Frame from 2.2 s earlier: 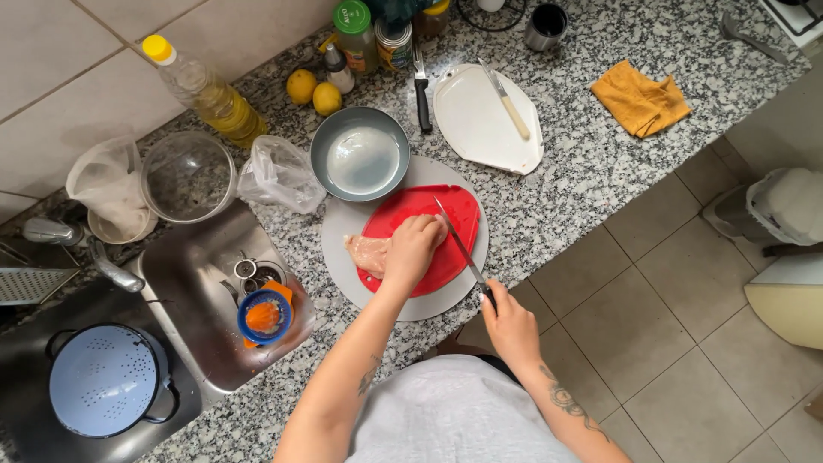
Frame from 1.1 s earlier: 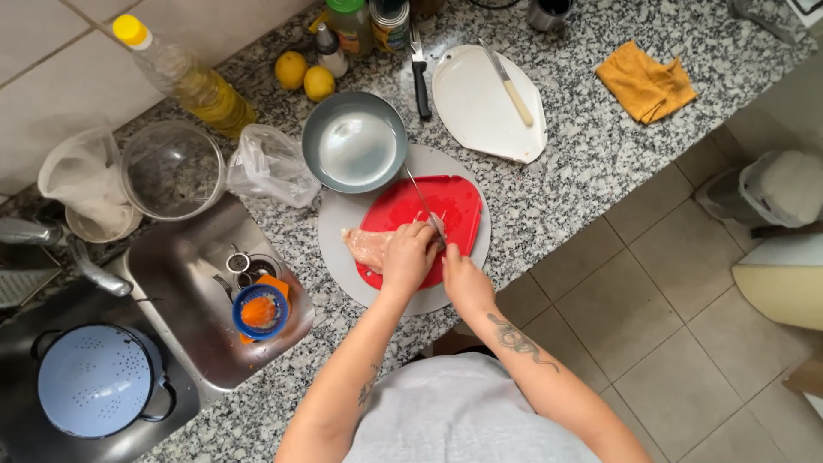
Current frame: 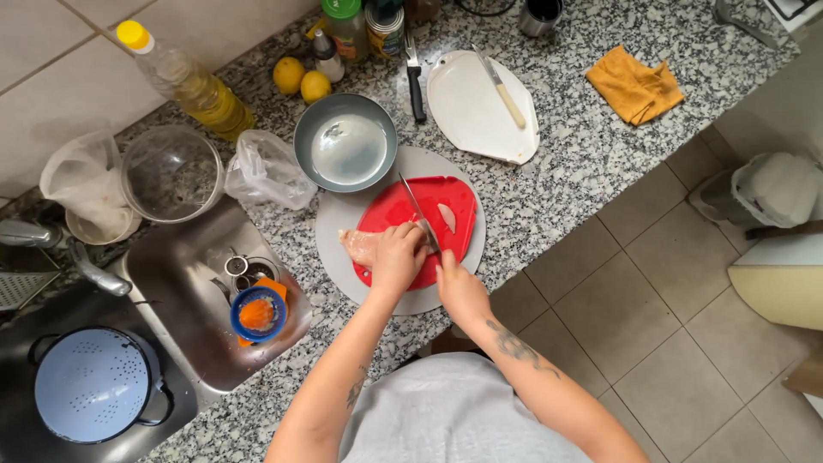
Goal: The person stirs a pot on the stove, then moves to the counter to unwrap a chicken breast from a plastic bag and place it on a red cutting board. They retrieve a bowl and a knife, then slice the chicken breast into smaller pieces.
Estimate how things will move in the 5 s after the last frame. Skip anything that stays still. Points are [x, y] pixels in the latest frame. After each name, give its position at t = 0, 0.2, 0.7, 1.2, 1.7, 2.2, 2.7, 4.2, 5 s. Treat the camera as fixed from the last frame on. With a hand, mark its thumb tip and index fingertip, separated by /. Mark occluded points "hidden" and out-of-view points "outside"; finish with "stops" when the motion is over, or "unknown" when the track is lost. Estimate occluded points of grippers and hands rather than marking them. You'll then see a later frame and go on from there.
large black-handled kitchen knife: [426, 228] [449, 271] [447, 269] [425, 232] [458, 233] [476, 246] [459, 267] [455, 234] [460, 253]
right hand: [441, 275]/[447, 266] [460, 306]/[466, 298] [457, 304]/[463, 290] [441, 277]/[446, 267] [472, 277]/[477, 269] [487, 293]/[494, 278] [480, 306]/[483, 291] [471, 274]/[477, 263] [479, 296]/[483, 279]

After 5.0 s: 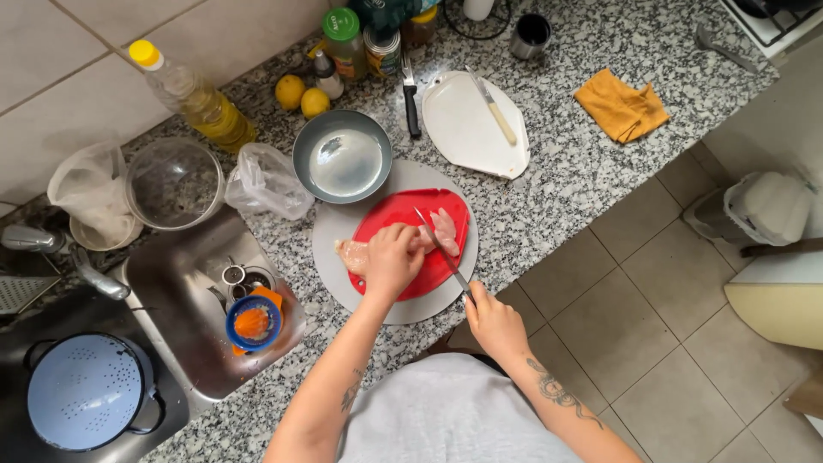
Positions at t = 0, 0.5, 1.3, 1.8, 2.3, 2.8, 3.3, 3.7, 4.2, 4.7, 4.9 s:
large black-handled kitchen knife: [449, 261] [428, 239] [433, 252] [453, 256] [448, 260] [427, 233] [427, 242] [435, 256] [453, 252] [430, 244] [441, 264]
left hand: [418, 253]/[415, 233] [423, 254]/[421, 242] [422, 258]/[419, 247] [411, 244]/[405, 238] [422, 251]/[418, 234] [425, 256]/[425, 246] [421, 259]/[420, 250] [417, 255]/[414, 246] [425, 254]/[417, 232] [421, 251]/[421, 242] [421, 252]/[420, 244]
right hand: [467, 303]/[471, 287] [445, 281]/[450, 271] [447, 293]/[454, 284] [467, 293]/[472, 284] [467, 303]/[472, 290] [441, 276]/[447, 260] [439, 286]/[445, 276] [451, 290]/[456, 281] [470, 295]/[475, 283] [444, 285]/[450, 276] [454, 301]/[461, 293]

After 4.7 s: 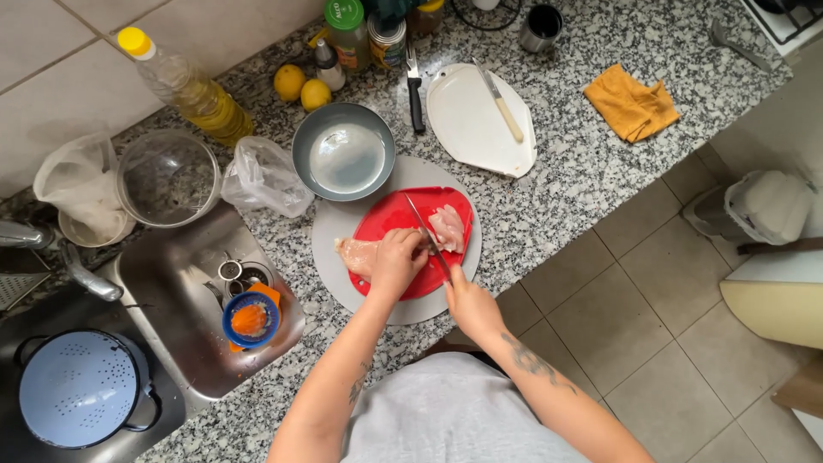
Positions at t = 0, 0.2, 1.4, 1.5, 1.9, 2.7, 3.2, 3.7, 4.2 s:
large black-handled kitchen knife: [435, 246] [445, 267] [439, 268] [440, 270] [433, 259] [448, 266] [445, 270] [445, 277] [447, 255]
left hand: [424, 252]/[425, 242] [424, 253]/[424, 245] [408, 265]/[405, 258] [410, 258]/[406, 250] [412, 257]/[407, 252] [425, 252]/[423, 240] [422, 252]/[419, 242] [421, 258]/[418, 250] [420, 263]/[414, 266]
right hand: [449, 288]/[454, 279] [459, 305]/[465, 296] [464, 309]/[466, 301] [464, 312]/[467, 304] [450, 295]/[455, 286] [470, 309]/[473, 297] [458, 304]/[462, 292] [458, 311]/[464, 305] [463, 297]/[471, 288]

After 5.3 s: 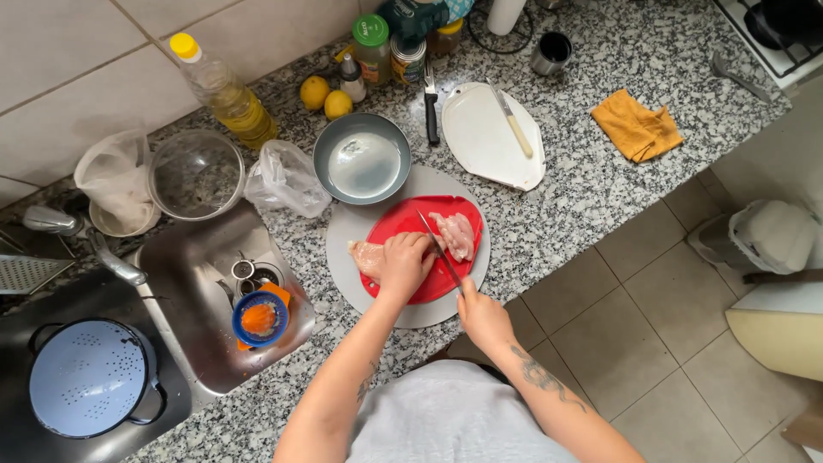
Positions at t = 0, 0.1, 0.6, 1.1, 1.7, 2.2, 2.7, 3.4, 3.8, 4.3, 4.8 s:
large black-handled kitchen knife: [446, 260] [438, 243] [442, 248] [449, 274] [444, 276] [497, 261] [504, 266] [462, 289] [448, 275] [452, 274] [465, 272]
raw chicken breast: [378, 260] [379, 258] [379, 259] [377, 260] [376, 260] [377, 258] [394, 265] [377, 262] [378, 264] [384, 262] [378, 265]
small chicken trimming: hidden hidden hidden hidden hidden [426, 241] [367, 148] stops
left hand: [431, 255]/[430, 244] [432, 256]/[431, 245] [429, 255]/[424, 246] [424, 250]/[418, 246] [412, 244]/[406, 241] [425, 243]/[421, 241] [402, 201]/[405, 198] [432, 257]/[425, 253] [429, 259]/[425, 254] [411, 236]/[408, 231] [426, 256]/[422, 246]
right hand: [459, 297]/[464, 288] [449, 286]/[456, 278] [452, 286]/[458, 277] [468, 317]/[473, 306] [461, 315]/[466, 305] [505, 306]/[512, 296] [512, 311]/[518, 305] [477, 328]/[483, 316] [460, 311]/[465, 300] [465, 316]/[471, 307] [480, 316]/[487, 304]

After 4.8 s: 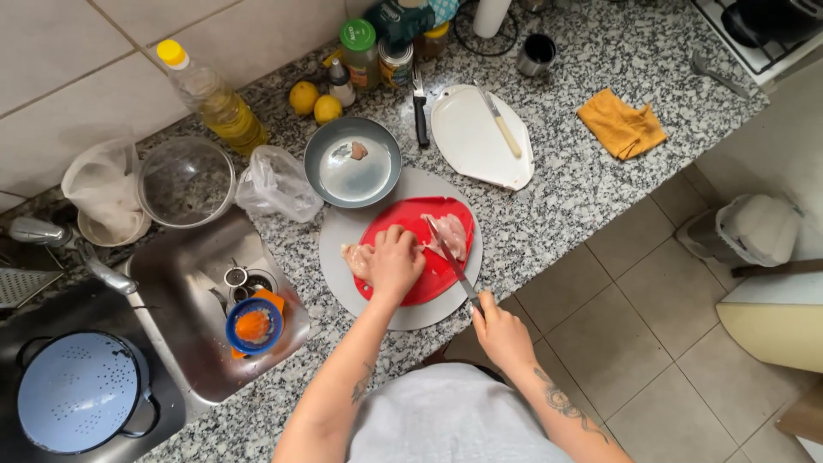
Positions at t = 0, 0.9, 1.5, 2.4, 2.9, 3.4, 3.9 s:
large black-handled kitchen knife: [458, 269] [453, 278] [471, 270] [458, 280] [429, 251] [475, 257] [489, 257]
small chicken trimming: hidden [416, 244] [404, 209] [366, 139] [366, 139] [366, 139] hidden
left hand: [419, 254]/[415, 244] [413, 244]/[408, 241] [403, 208]/[401, 211] [423, 260]/[420, 251] [421, 257]/[417, 253] [434, 260]/[430, 251] [385, 165]/[377, 139]
right hand: [474, 312]/[480, 299] [473, 318]/[476, 304] [486, 312]/[491, 305] [477, 321]/[482, 312] [444, 292]/[448, 283] [485, 296]/[490, 284] [495, 301]/[502, 290]

